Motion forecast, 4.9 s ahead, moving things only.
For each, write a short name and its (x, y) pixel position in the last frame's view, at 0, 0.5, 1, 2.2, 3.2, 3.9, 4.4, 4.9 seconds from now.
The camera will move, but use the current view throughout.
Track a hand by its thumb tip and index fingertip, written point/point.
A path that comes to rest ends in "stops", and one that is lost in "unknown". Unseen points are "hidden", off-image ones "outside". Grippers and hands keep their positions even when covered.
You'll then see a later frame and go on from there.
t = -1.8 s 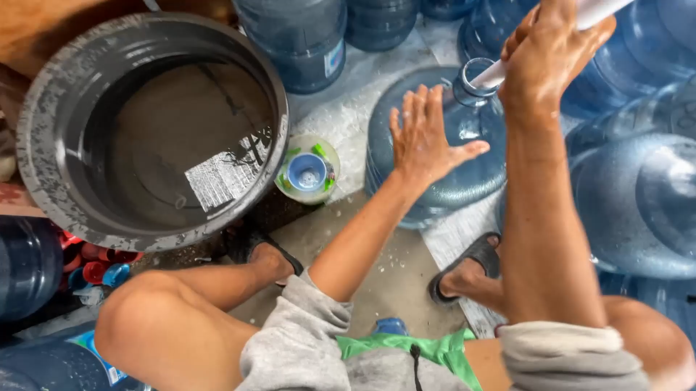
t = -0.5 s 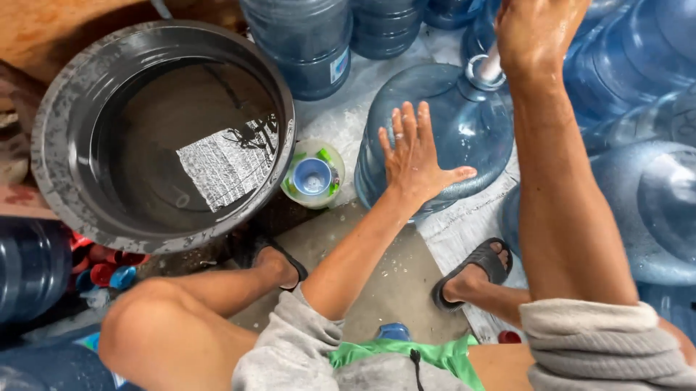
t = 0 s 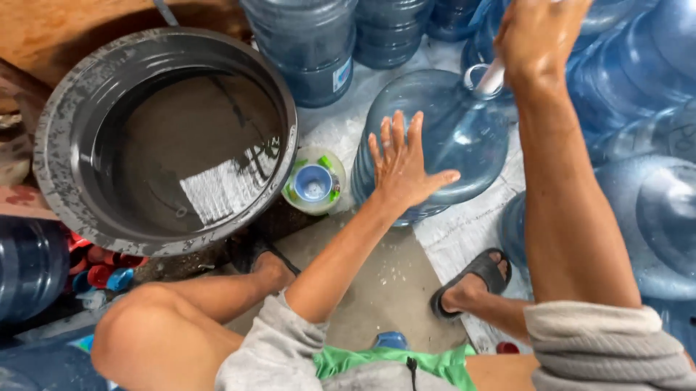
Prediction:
translucent blue water jug: (431, 146) (442, 152) (440, 153) (438, 133) (422, 139) (419, 144) (428, 133) (421, 142)
long white-handled bottle brush: (492, 78) (479, 85) (485, 76) (384, 247) (378, 248) (372, 249) (381, 241) (372, 248)
left hand: (457, 180)/(417, 116) (450, 141)/(423, 106) (477, 96)/(478, 83) (353, 325)/(362, 333) (373, 304)/(363, 309) (369, 311)/(363, 314) (368, 307)/(358, 307) (359, 319)/(349, 320)
right hand: outside/(515, 22) (453, 11)/(478, 40) (435, 126)/(457, 93) (390, 205)/(385, 209) (379, 224)/(379, 228) (373, 215)/(372, 216) (379, 219)/(377, 221) (371, 222)/(369, 224)

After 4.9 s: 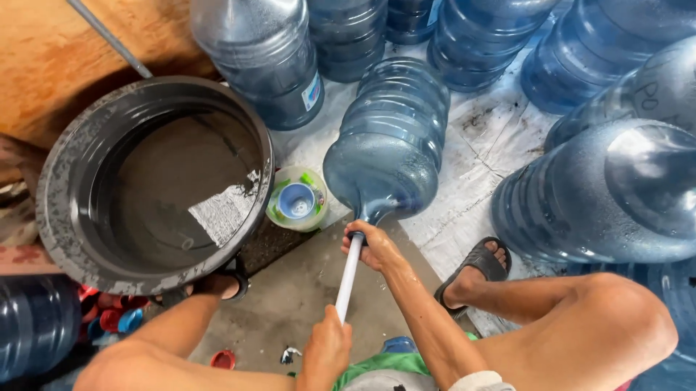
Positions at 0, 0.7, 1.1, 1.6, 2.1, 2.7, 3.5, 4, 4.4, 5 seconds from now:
long white-handled bottle brush: (355, 252) (363, 262) (364, 258) (363, 263) (362, 251) (359, 247) (355, 253) (357, 250) (353, 247) (360, 248)
left hand: (348, 323)/(339, 325) (362, 308)/(352, 318) (365, 304)/(356, 315) (363, 314)/(353, 319) (357, 303)/(350, 305) (351, 309)/(344, 310) (363, 298)/(355, 298) (361, 305)/(352, 304) (349, 317)/(344, 316) (357, 303)/(350, 303)
right hand: (349, 226)/(348, 229) (359, 234)/(358, 234) (357, 237)/(356, 237) (357, 233)/(356, 237) (363, 216)/(357, 217) (353, 214)/(355, 220) (352, 225)/(352, 221) (352, 224)/(353, 229) (350, 219)/(345, 220) (353, 222)/(352, 225)

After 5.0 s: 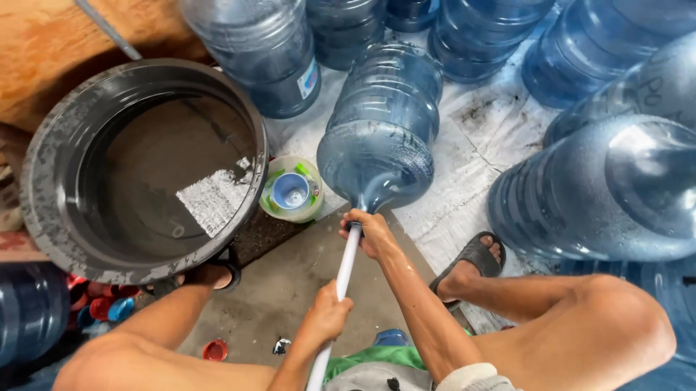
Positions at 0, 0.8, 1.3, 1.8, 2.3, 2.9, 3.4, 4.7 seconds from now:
left hand: (349, 299)/(342, 299) (359, 302)/(350, 299) (358, 299)/(348, 296) (341, 302)/(336, 299) (345, 317)/(336, 312) (357, 311)/(350, 306) (353, 320)/(345, 313) (360, 288)/(359, 290)
right hand: (346, 216)/(344, 220) (351, 213)/(349, 209) (346, 215)/(347, 216) (342, 218)/(345, 220) (339, 217)/(344, 224) (350, 211)/(347, 214) (348, 220)/(350, 223) (349, 235)/(355, 239)

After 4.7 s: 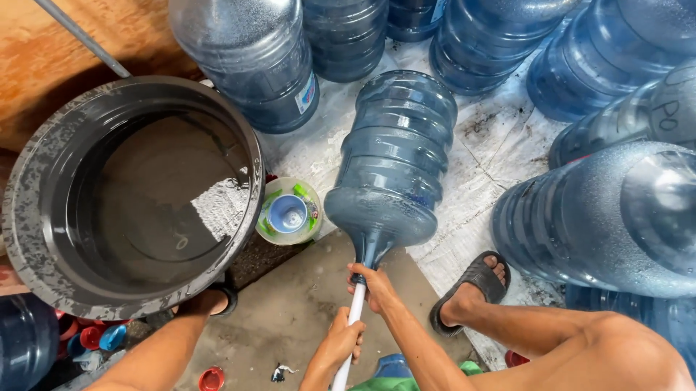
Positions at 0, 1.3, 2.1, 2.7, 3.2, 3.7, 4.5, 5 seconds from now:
translucent blue water jug: (391, 163) (390, 160) (403, 168) (406, 170) (399, 163) (398, 165) (401, 166) (411, 171)
long white-handled bottle brush: (360, 287) (360, 272) (369, 279) (375, 285) (362, 279) (374, 281) stops
left hand: (360, 326)/(359, 327) (365, 316)/(362, 323) (374, 319)/(362, 325) (377, 326)/(367, 330) (363, 321)/(358, 326) (371, 321)/(364, 326) (374, 323)/(363, 325) (362, 323)/(357, 321)
right hand: (348, 265)/(354, 268) (356, 255)/(358, 260) (371, 258)/(364, 253) (374, 259)/(367, 255) (361, 260)/(358, 256) (364, 260)/(359, 254) (364, 261)/(362, 258) (360, 259)/(363, 267)

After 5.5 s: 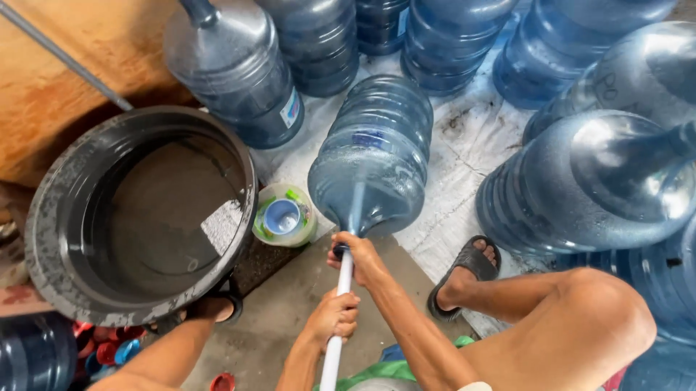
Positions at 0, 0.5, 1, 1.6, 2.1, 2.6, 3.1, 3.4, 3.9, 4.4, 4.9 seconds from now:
long white-handled bottle brush: (347, 261) (342, 263) (343, 269) (353, 265) (366, 272) (352, 281) (348, 287) (349, 285) (349, 282) (349, 279) (346, 272)
left hand: (352, 303)/(344, 305) (343, 306)/(337, 305) (349, 306)/(341, 305) (359, 313)/(351, 308) (368, 315)/(357, 313) (350, 325)/(345, 325) (352, 314)/(346, 318) (354, 310)/(348, 315) (353, 307)/(352, 312) (351, 298)/(350, 299) (349, 309)/(349, 324)
right hand: (334, 240)/(335, 247) (328, 245)/(335, 255) (328, 241)/(335, 253) (356, 248)/(348, 241) (369, 256)/(355, 245) (352, 262)/(350, 259) (345, 272)/(344, 267) (346, 270)/(345, 265) (346, 269)/(345, 264) (347, 266)/(346, 265) (340, 252)/(342, 256)

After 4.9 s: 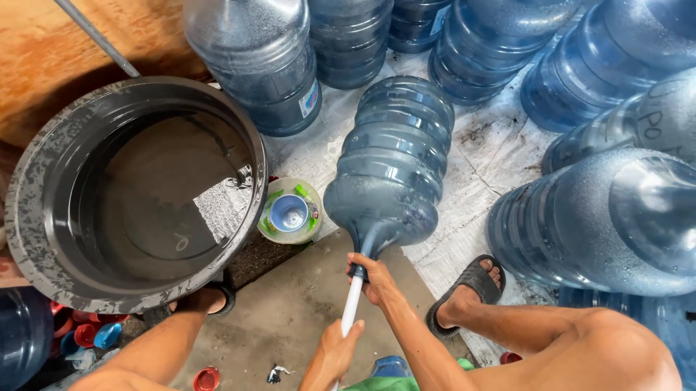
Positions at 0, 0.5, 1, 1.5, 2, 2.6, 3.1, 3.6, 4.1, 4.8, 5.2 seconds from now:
translucent blue water jug: (389, 165) (402, 165) (399, 168) (402, 173) (400, 171) (413, 175) (417, 229) (415, 223) (395, 196) (363, 194) (347, 209)
long white-handled bottle brush: (357, 281) (366, 274) (367, 275) (367, 282) (363, 282) (351, 248) (432, 161) (467, 149) (450, 140) (427, 135) (399, 144)
left hand: (357, 322)/(355, 337) (365, 316)/(359, 335) (368, 317)/(361, 332) (368, 323)/(362, 319) (372, 331)/(358, 330) (288, 362)/(285, 322) (416, 52)/(451, 65) (463, 151)/(479, 139) (263, 206)/(263, 197) (248, 212)/(241, 200) (243, 215)/(231, 208)
right hand: (351, 258)/(352, 262) (362, 250)/(362, 254) (361, 255)/(359, 255) (360, 263)/(359, 262) (355, 258)/(352, 262) (360, 210)/(356, 216) (456, 153)/(406, 148) (463, 117)/(480, 99) (457, 53)/(477, 92) (426, 62)/(448, 86) (392, 62)/(406, 96)

